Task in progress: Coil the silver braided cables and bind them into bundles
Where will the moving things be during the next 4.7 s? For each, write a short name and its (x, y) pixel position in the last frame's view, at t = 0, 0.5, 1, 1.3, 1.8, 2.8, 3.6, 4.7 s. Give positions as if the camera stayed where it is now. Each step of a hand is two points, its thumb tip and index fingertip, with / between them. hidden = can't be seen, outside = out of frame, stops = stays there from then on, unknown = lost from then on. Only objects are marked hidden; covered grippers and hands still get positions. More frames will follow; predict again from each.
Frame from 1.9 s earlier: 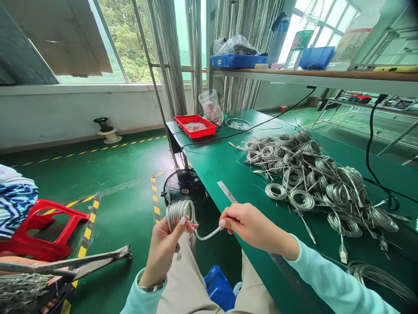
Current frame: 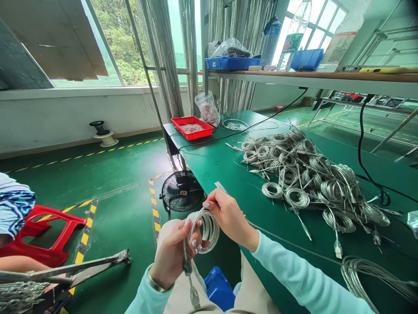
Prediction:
silver braided USB cable: (202, 231) (162, 210) (185, 216) (193, 218) (196, 223) (170, 218) (194, 225) (184, 223)
left hand: (194, 221)/(200, 228) (154, 208)/(158, 212) (192, 218)/(195, 228) (196, 216)/(199, 226) (197, 218)/(199, 227) (166, 214)/(168, 227) (199, 222)/(202, 233) (179, 217)/(180, 223)
right hand: (205, 201)/(207, 208) (224, 211)/(223, 211) (210, 227)/(211, 231) (198, 218)/(204, 219) (198, 207)/(203, 211) (223, 213)/(218, 213) (196, 227)/(203, 223) (224, 203)/(223, 201)

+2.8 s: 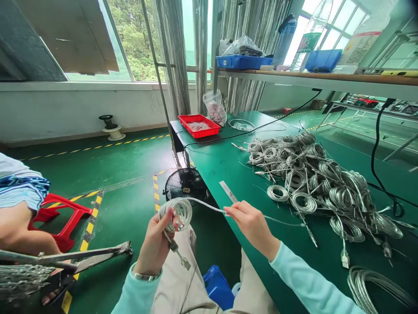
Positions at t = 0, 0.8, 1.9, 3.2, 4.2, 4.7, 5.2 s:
silver braided USB cable: (176, 214) (201, 222) (191, 219) (213, 221) (222, 230) (225, 223) (224, 227)
left hand: (173, 209)/(174, 222) (207, 219)/(207, 231) (186, 213)/(187, 219) (210, 215)/(211, 226) (211, 217)/(218, 230) (220, 212)/(222, 212) (219, 213)/(217, 212)
right hand: (229, 213)/(223, 212) (202, 224)/(209, 220) (230, 202)/(229, 201) (219, 209)/(216, 211) (225, 219)/(220, 231) (226, 213)/(221, 219) (252, 225)/(249, 217)

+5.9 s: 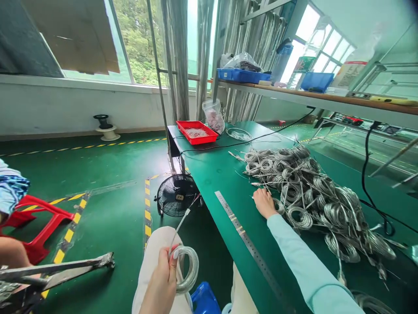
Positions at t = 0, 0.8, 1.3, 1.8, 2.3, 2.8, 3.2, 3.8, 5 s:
silver braided USB cable: (185, 269) (196, 266) (200, 272) (209, 286) (214, 291) (219, 292) (229, 294) (228, 297) (227, 300)
thin white twist tie: hidden (227, 277) (216, 279) (207, 281) (212, 257) (219, 262) (232, 270) (232, 275) (237, 281)
left hand: (179, 249)/(179, 250) (188, 244)/(192, 248) (193, 248)/(197, 251) (207, 260)/(210, 268) (212, 265)/(216, 265) (219, 273)/(218, 276) (231, 289)/(226, 298) (235, 290)/(229, 278) (237, 301)/(232, 285)
right hand: (253, 195)/(254, 197) (230, 265)/(227, 264) unknown

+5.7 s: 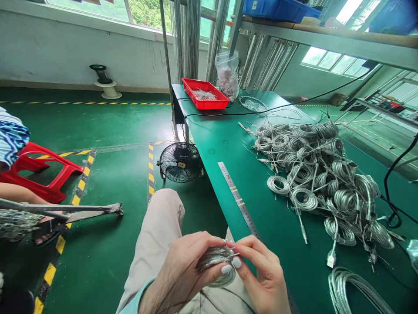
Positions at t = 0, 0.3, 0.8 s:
left hand: (231, 268)/(227, 250) (229, 270)/(228, 265) (228, 266)/(224, 262)
right hand: (235, 259)/(226, 247) (231, 257)/(231, 259) (233, 260)/(234, 268)

